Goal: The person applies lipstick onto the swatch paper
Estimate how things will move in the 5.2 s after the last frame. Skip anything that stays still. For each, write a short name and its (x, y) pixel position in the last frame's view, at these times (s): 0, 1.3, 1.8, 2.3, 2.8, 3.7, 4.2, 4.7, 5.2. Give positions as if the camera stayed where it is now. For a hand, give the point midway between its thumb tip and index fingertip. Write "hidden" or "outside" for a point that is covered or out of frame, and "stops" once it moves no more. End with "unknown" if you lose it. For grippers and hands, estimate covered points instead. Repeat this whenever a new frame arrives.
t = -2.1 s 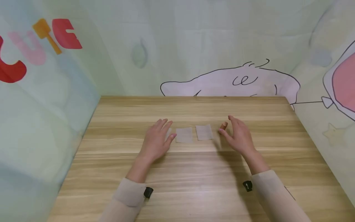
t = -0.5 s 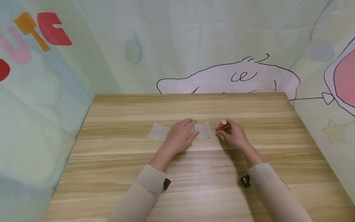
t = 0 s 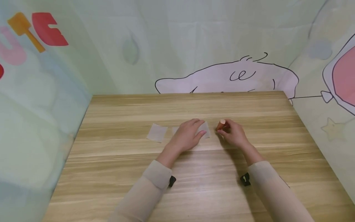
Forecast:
rose-gold lipstick tube: (219, 128) (215, 128) (207, 131) (203, 132) (201, 132) (188, 137) (191, 135) (192, 132) (191, 132)
rose-gold lipstick cap: (222, 123) (217, 123) (208, 127) (200, 127) (192, 129) (176, 137) (163, 132) (155, 134) (147, 135)
right hand: (211, 128) (206, 130) (198, 131) (195, 133) (189, 133) (176, 139) (181, 137) stops

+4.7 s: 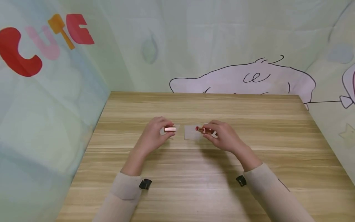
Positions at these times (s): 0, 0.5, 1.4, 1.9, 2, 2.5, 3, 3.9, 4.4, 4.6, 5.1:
rose-gold lipstick tube: (205, 130) (204, 129) (204, 129) (206, 130) (206, 130) (210, 130) (208, 130) (203, 136) (200, 135) stops
rose-gold lipstick cap: (170, 129) (163, 130) (136, 135) (133, 139) stops
left hand: (168, 130) (159, 132) (134, 135) (130, 140) (130, 140) (134, 130) (152, 128) (189, 134) stops

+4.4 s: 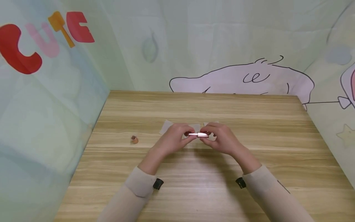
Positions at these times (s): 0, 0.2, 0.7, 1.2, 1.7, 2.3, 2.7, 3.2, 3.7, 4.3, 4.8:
rose-gold lipstick tube: (200, 134) (200, 134) (199, 132) (197, 132) (195, 131) (189, 129) (189, 127) (189, 126) (188, 125) (187, 125) (183, 124)
left hand: (189, 136) (189, 135) (188, 134) (187, 133) (184, 133) (179, 130) (173, 130) (163, 137) (160, 140) (161, 143) (162, 143)
right hand: (193, 136) (193, 136) (193, 133) (193, 130) (191, 129) (185, 126) (186, 125) (186, 124) (184, 123) (184, 123) (176, 123)

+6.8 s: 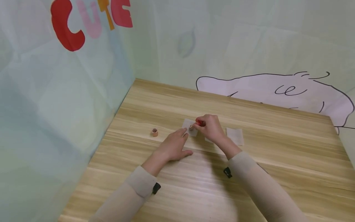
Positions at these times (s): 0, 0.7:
rose-gold lipstick tube: (198, 124) (211, 118)
right hand: (188, 125) (200, 117)

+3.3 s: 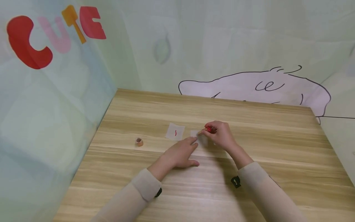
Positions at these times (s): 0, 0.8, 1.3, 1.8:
rose-gold lipstick tube: (207, 130) (207, 135) (207, 135) (215, 129)
right hand: (196, 130) (196, 136) (196, 135) (205, 128)

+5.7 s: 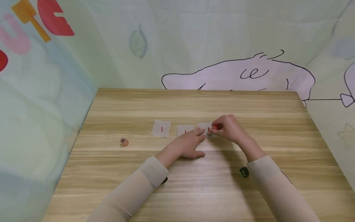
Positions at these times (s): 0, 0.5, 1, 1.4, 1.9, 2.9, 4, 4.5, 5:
rose-gold lipstick tube: (216, 127) (216, 127) (218, 122) (218, 122) (216, 121) (205, 120) (195, 123) (193, 125) (191, 125)
right hand: (204, 129) (205, 127) (208, 121) (208, 120) (206, 120) (198, 120) (188, 122) (186, 124) (184, 128)

